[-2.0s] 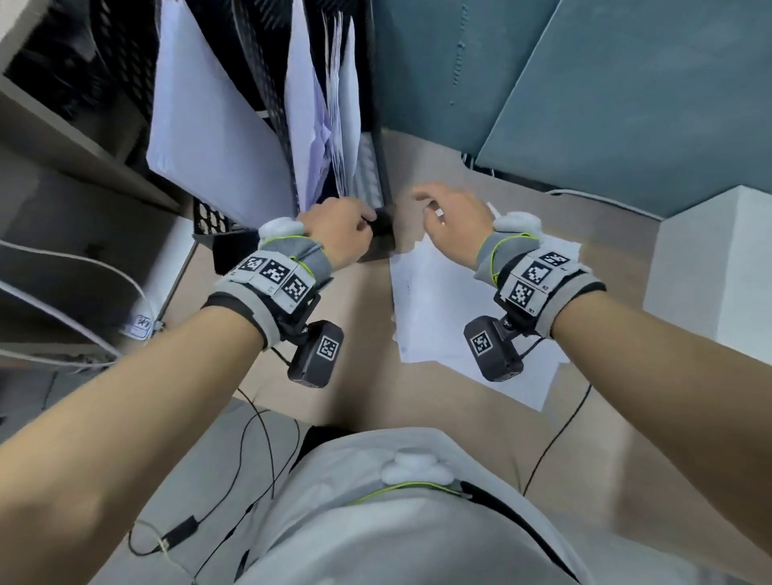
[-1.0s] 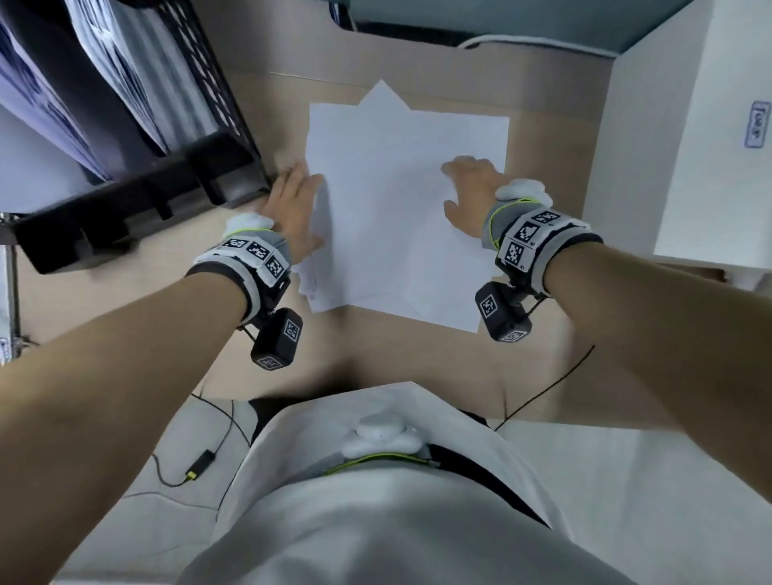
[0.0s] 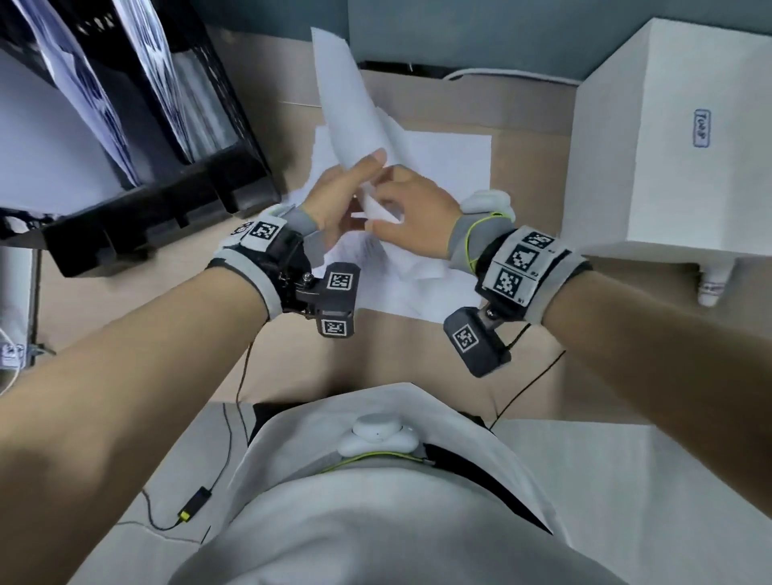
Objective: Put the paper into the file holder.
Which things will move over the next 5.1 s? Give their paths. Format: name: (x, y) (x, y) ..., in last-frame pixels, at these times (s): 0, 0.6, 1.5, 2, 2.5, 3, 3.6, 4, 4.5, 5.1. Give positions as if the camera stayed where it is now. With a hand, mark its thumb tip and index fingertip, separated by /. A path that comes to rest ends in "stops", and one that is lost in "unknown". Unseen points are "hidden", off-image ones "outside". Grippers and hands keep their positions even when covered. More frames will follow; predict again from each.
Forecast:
blank white paper sheets: (356, 151) (328, 250) (339, 238) (328, 248) (347, 216) (330, 257) (343, 230) (343, 218) (336, 168) (350, 103)
paper with printed text: hidden (434, 222) (464, 204) (431, 306) (419, 322) stops
left hand: (385, 155)/(391, 175) (290, 254)/(283, 259) (295, 244)/(294, 250) (276, 268)/(277, 272) (276, 257)/(277, 253) (266, 252)/(266, 265) (294, 219)/(300, 229) (294, 205)/(303, 216) (299, 183)/(311, 195) (337, 155)/(338, 169)
right hand: (366, 226)/(371, 215) (459, 229)/(468, 213) (514, 201)/(511, 205) (493, 269)/(498, 245) (391, 212)/(388, 218) (393, 244)/(388, 255) (402, 212)/(412, 159) (418, 173)/(428, 159) (375, 160)/(387, 178) (332, 212)/(322, 200)

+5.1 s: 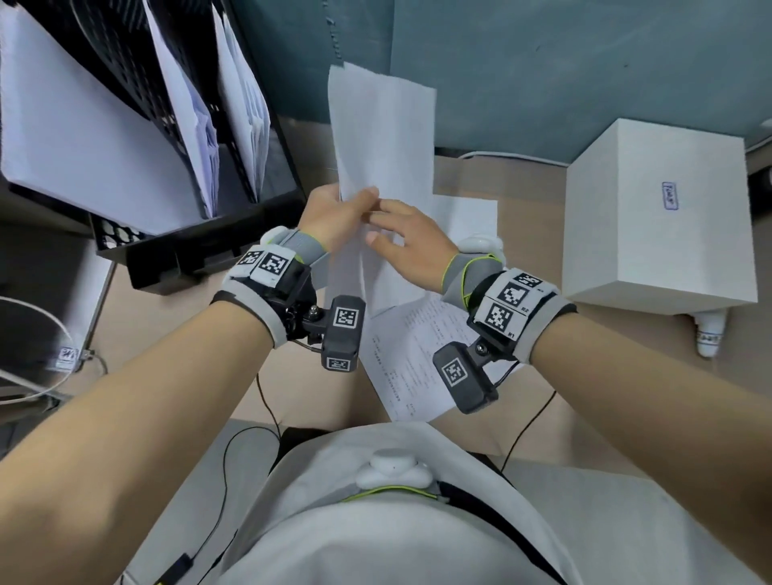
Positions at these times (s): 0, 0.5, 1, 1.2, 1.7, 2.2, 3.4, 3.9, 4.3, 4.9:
blank white paper sheets: (384, 169) (424, 202) (439, 196) (435, 186) (337, 228) (162, 105) (74, 100) hidden hidden hidden
left hand: (378, 192)/(377, 203) (390, 215)/(383, 213) (398, 208)/(392, 188) (393, 205)/(392, 195) (282, 208)/(288, 226) (114, 223)/(117, 233) (91, 184)/(104, 206) (167, 236)/(179, 261) (293, 245)/(301, 249) (354, 325)/(354, 309)
right hand: (369, 234)/(361, 228) (473, 220)/(475, 209) (490, 211)/(484, 219) (485, 213)/(493, 221) (402, 218)/(418, 236) (256, 114)/(282, 128) (136, 166)/(126, 183) (224, 231)/(208, 222) (353, 249)/(333, 246) (452, 342)/(441, 325)

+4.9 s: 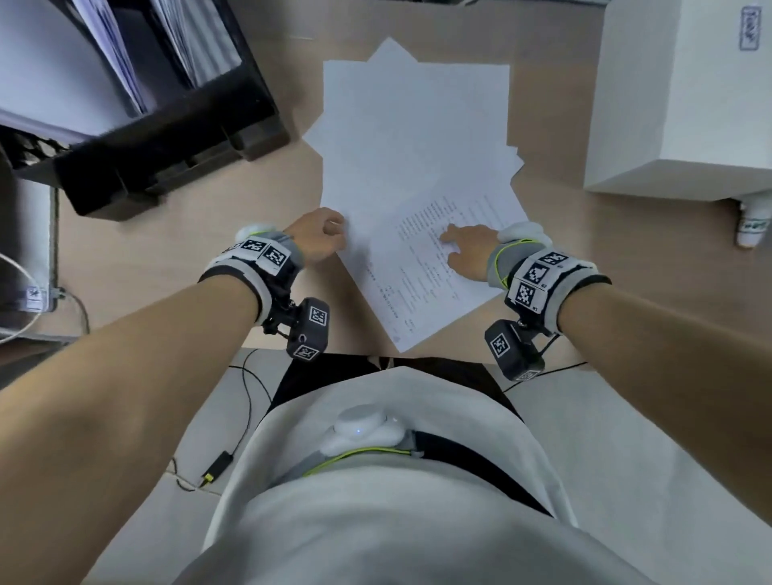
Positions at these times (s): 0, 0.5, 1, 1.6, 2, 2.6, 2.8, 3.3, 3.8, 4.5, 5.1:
paper with printed text: (428, 256) (433, 253) (427, 256) (393, 183) (352, 164) (262, 163) (246, 146) outside outside outside hidden
left hand: (341, 240)/(341, 222) (371, 234)/(374, 222) (360, 246)/(356, 254) (325, 152)/(320, 163) (213, 103)/(185, 146) outside (91, 68)/(100, 67) (104, 51)/(79, 43) (41, 23)/(76, 75) (56, 55)/(82, 90) (275, 123)/(289, 128)
right hand: (454, 252)/(441, 234) (453, 257)/(447, 237) (443, 248)/(444, 228) (429, 128)/(439, 150) (404, 58)/(386, 47) (243, 99)/(282, 132) (231, 77)/(280, 99) outside outside (72, 66)/(78, 53) (365, 100)/(346, 106)

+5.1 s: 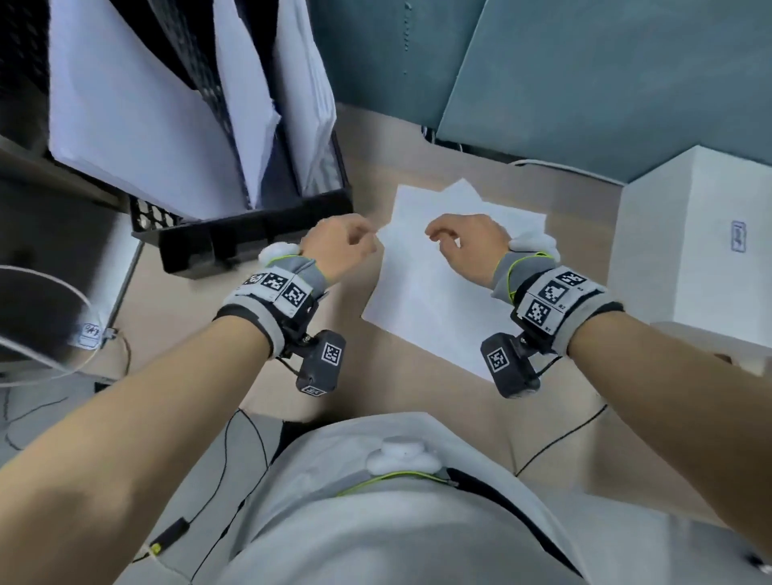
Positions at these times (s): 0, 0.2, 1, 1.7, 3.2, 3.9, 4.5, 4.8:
paper with faint drawing: (446, 277) (446, 277) (461, 264) (454, 239) (417, 236) (408, 106) outside (285, 70)
left hand: (373, 240)/(379, 243) (401, 272)/(400, 260) (401, 287)/(408, 275) (470, 204)/(458, 225) (352, 251)/(352, 257) (344, 204)/(346, 156) (295, 178)/(286, 132) (288, 180)/(281, 133)
right hand: (447, 236)/(427, 234) (500, 296)/(490, 279) (512, 283)/(528, 270) (472, 256)/(469, 240) (494, 286)/(483, 235) (464, 168)/(467, 191) (351, 74)/(338, 81) (302, 177)/(306, 161)

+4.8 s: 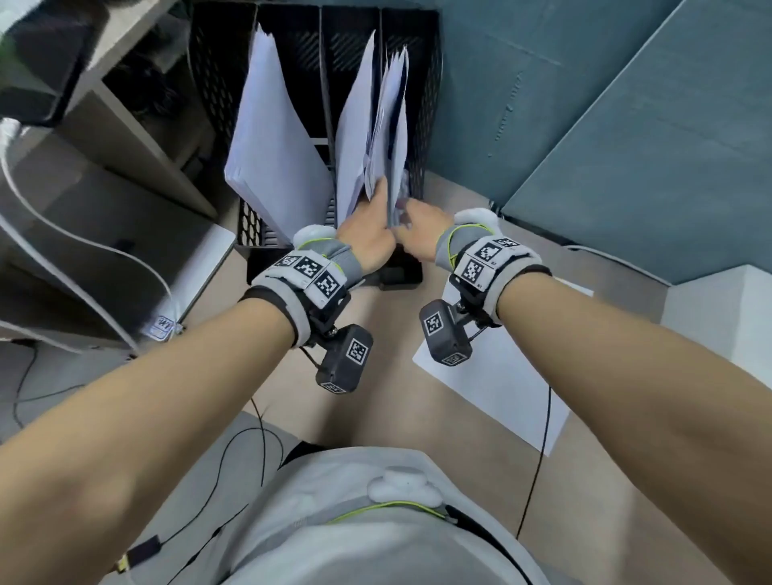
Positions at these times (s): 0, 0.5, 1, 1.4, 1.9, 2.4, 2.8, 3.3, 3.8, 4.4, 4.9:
blank white paper stack: (507, 368) (507, 368) (507, 368) (538, 315) (539, 294) (528, 282) (577, 279) (589, 322) (602, 322) (451, 297) (324, 101)
left hand: (393, 228)/(390, 188) (400, 280)/(417, 286) (439, 322)/(444, 305) (460, 286)/(456, 265) (456, 274)/(456, 260) (455, 287)/(455, 264) (544, 283)/(533, 296) (507, 299)/(492, 293) (507, 306)/(502, 296) (342, 271)/(341, 287) (291, 201)/(282, 211)
right hand: (395, 226)/(398, 213) (511, 322)/(501, 314) (527, 381)/(514, 361) (530, 351)/(548, 325) (542, 306)/(544, 302) (531, 291)/(540, 282) (512, 311)/(513, 311) (576, 311)/(562, 310) (586, 344)/(584, 352) (481, 304)/(490, 333) (401, 182)/(394, 215)

